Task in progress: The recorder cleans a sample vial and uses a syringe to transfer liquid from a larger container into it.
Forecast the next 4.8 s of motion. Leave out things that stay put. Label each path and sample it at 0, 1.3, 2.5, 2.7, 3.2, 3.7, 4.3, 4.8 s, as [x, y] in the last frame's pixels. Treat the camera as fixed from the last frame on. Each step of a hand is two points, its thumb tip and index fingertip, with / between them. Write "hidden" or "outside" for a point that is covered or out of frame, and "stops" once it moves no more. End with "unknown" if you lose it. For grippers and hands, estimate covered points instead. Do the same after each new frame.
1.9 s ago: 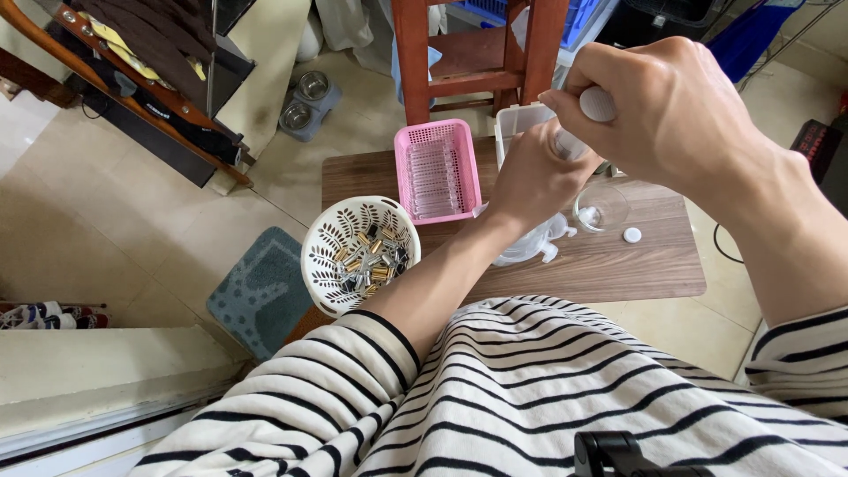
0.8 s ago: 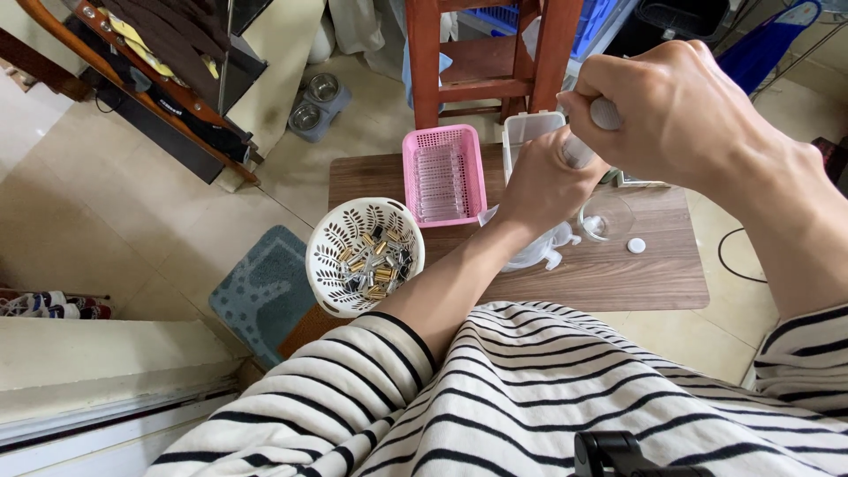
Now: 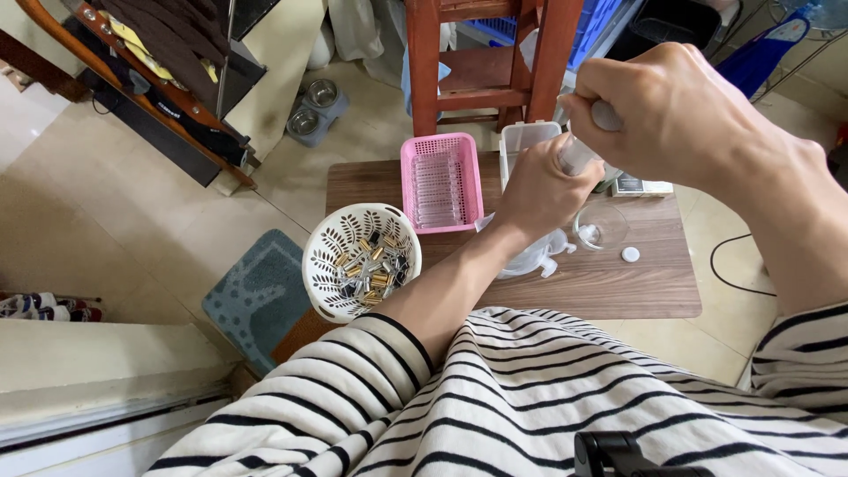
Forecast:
large clear plastic syringe: [582, 147] [581, 142] [578, 128] [577, 127] [581, 125] stops
left hand: [601, 161]/[585, 171] [570, 202]/[557, 172] [565, 192]/[555, 181] [566, 194]/[554, 175] stops
right hand: [571, 104]/[605, 111] [583, 77]/[624, 82] [579, 60]/[618, 70] [576, 63]/[612, 66] [582, 58]/[627, 70] [587, 56]/[621, 66] [588, 52]/[631, 63] [588, 50]/[624, 66]

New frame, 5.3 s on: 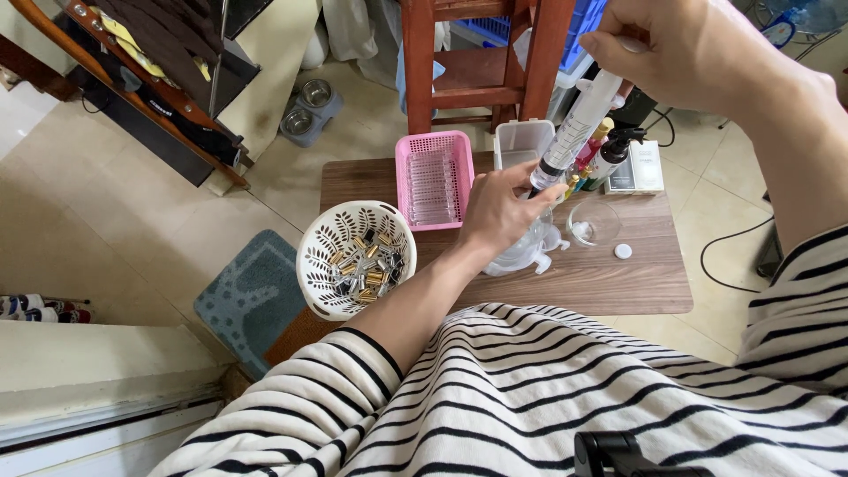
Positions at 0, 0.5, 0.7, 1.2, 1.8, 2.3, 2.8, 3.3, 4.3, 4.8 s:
large clear plastic syringe: [583, 119] [586, 129] [593, 126] [587, 127] [596, 123] [620, 118] [648, 197] [599, 225] [603, 224] [628, 214]
left hand: [562, 189]/[548, 163] [567, 198]/[550, 166] [548, 207]/[537, 181] [554, 205]/[541, 193] [547, 203]/[543, 193] [548, 206]/[536, 196] [549, 207]/[534, 193] [518, 185]/[514, 179] [490, 201]/[491, 197] [484, 205]/[485, 200]
right hand: [591, 44]/[639, 63] [576, 102]/[593, 85] [595, 91]/[604, 82] [584, 102]/[577, 93] [589, 110]/[589, 70] [621, 90]/[628, 67] [641, 190]/[612, 195] [598, 211]/[582, 227] [607, 209]/[590, 224] [635, 207]/[629, 220]

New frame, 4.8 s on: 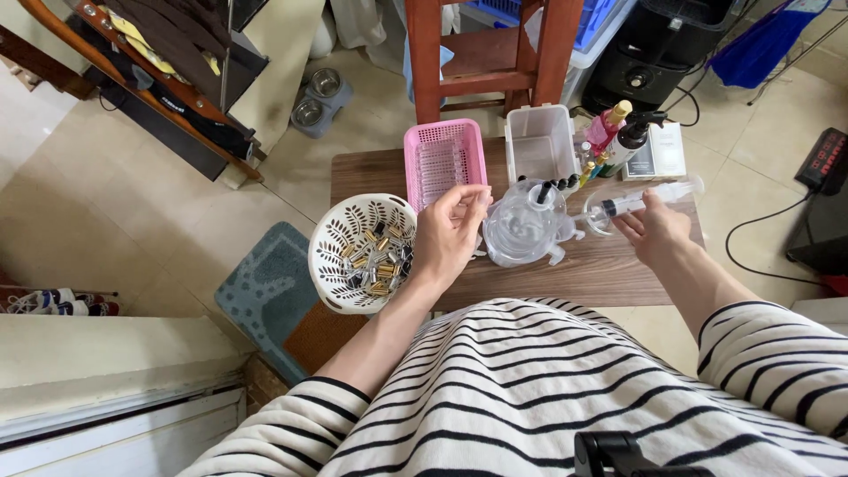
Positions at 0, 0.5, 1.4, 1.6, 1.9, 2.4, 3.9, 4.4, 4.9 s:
large clear plastic syringe: [641, 200] [633, 203] [583, 213] [584, 215] [573, 213] stops
left hand: [487, 196]/[488, 191] [484, 197]/[485, 195] [477, 203]/[479, 199] [477, 205]/[479, 200] [468, 204]/[471, 198] [443, 254]/[437, 270] [441, 208]/[433, 195] [443, 214]/[435, 196] [440, 207]/[433, 193]
right hand: [649, 192]/[642, 206] [635, 194]/[634, 205] [567, 221]/[578, 213] [566, 222]/[589, 208] [564, 246]/[602, 225] [577, 296]/[584, 304] [588, 313]/[590, 319] [583, 305]/[583, 313] [587, 314]/[588, 322]

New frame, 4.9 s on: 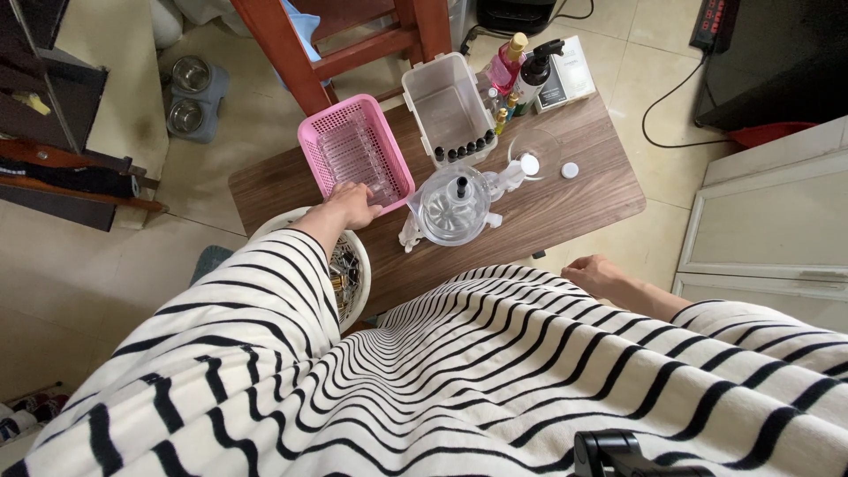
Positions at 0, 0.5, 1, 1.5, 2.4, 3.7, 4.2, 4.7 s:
large clear plastic syringe: [510, 176] [510, 176] [510, 176] [510, 176] [529, 196] [532, 196] [549, 196] [600, 142]
clear glass sample vial: hidden [359, 186] [366, 282] [370, 294] [374, 300] [375, 299] [377, 291] [374, 278]
left hand: [381, 211]/[369, 195] [364, 203]/[344, 182] [355, 263]/[362, 247] [361, 275]/[369, 253] [368, 282]/[373, 257] [370, 280]/[374, 255] [379, 276]/[380, 249] [398, 277]/[391, 246]
right hand: [563, 270]/[566, 276] [561, 239]/[563, 247] [549, 175]/[548, 177] [534, 163]/[541, 180] [547, 155]/[528, 190] [539, 163]/[524, 176] [589, 161]/[554, 171] [736, 98]/[647, 137]

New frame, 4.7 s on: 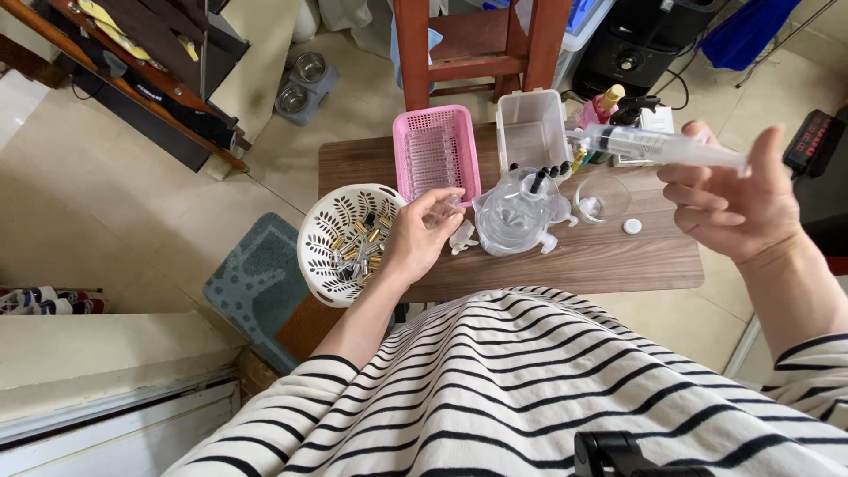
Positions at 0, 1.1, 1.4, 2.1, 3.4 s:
large clear plastic syringe: [657, 147] [573, 192] [582, 177] [573, 158] [566, 157]
left hand: [461, 217]/[463, 192] [473, 225]/[483, 197] [476, 230]/[479, 202] [470, 216]/[469, 193] [466, 211]/[465, 189]
right hand: [775, 128]/[697, 150] [689, 137]/[598, 177] [701, 99]/[592, 157] [688, 83]/[581, 129] [672, 88]/[587, 127]

